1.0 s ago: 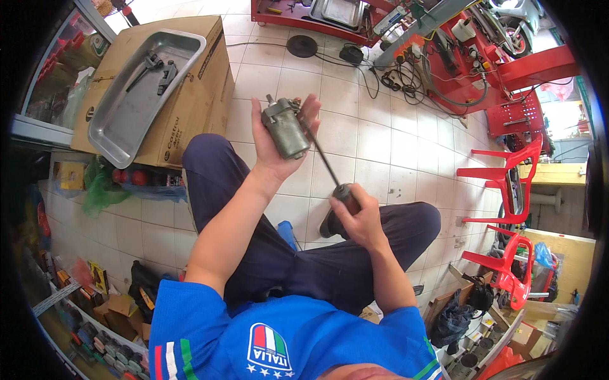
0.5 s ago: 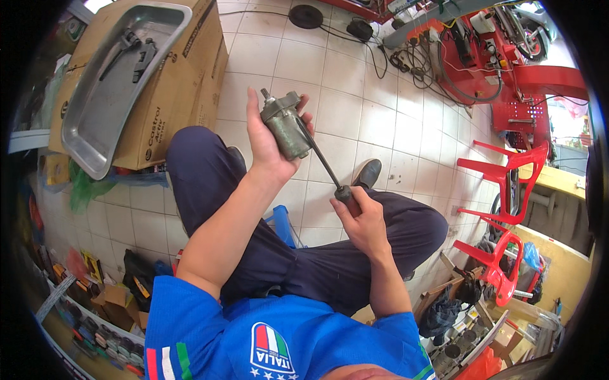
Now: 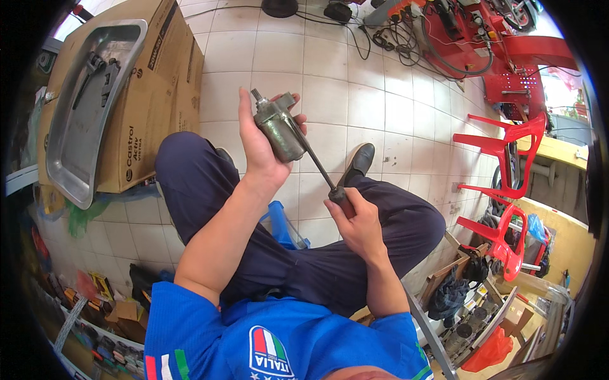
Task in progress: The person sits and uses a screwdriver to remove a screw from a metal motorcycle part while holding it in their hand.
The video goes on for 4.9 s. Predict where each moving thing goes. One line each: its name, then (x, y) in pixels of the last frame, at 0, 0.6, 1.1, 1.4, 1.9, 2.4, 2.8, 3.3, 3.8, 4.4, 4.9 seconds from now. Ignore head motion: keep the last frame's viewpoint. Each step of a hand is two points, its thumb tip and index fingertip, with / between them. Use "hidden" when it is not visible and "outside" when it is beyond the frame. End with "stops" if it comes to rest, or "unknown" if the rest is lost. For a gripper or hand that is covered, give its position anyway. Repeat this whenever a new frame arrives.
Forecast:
metal motorcycle starter motor: (279, 128) (289, 136) (281, 146) (283, 144) (279, 144) (282, 99) (310, 78) (287, 67) (285, 59) (282, 66) (290, 68)
long screwdriver with red and black handle: (324, 174) (331, 183) (321, 189) (321, 188) (318, 188) (330, 155) (313, 140) (303, 139) (307, 130) (316, 126) (313, 126)
left hand: (240, 91)/(283, 97) (251, 98)/(300, 104) (235, 109)/(288, 108) (234, 106)/(289, 105) (230, 106)/(280, 105) (236, 50)/(281, 59) (295, 21)/(315, 43) (265, 11)/(298, 32) (258, 6)/(298, 26) (250, 18)/(285, 33) (263, 16)/(282, 34)
right hand: (327, 203)/(338, 201) (337, 215)/(349, 210) (330, 221)/(342, 216) (331, 221)/(342, 218) (328, 223)/(339, 220) (340, 199)/(347, 179) (304, 196)/(315, 173) (311, 195)/(305, 168) (329, 183)/(318, 164) (347, 157)/(328, 154) (341, 156)/(323, 154)

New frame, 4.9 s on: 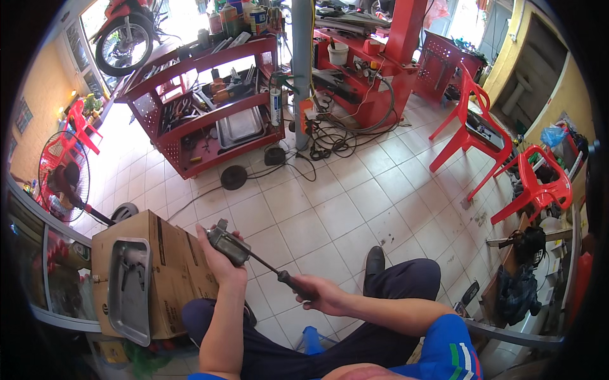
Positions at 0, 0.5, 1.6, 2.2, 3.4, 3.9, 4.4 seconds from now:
long screwdriver with red and black handle: (271, 268) (271, 266) (275, 256) (275, 261) (279, 256) (274, 265) (276, 265)
left hand: (196, 226)/(215, 227) (195, 226)/(214, 228) (218, 223)/(211, 226) (224, 224)/(216, 226) stops
right hand: (299, 276)/(292, 281) (301, 277)/(294, 279) (308, 262)/(297, 267) (305, 266)/(297, 269) (306, 266)/(302, 273) (299, 278)/(296, 289) (300, 274)/(297, 286)

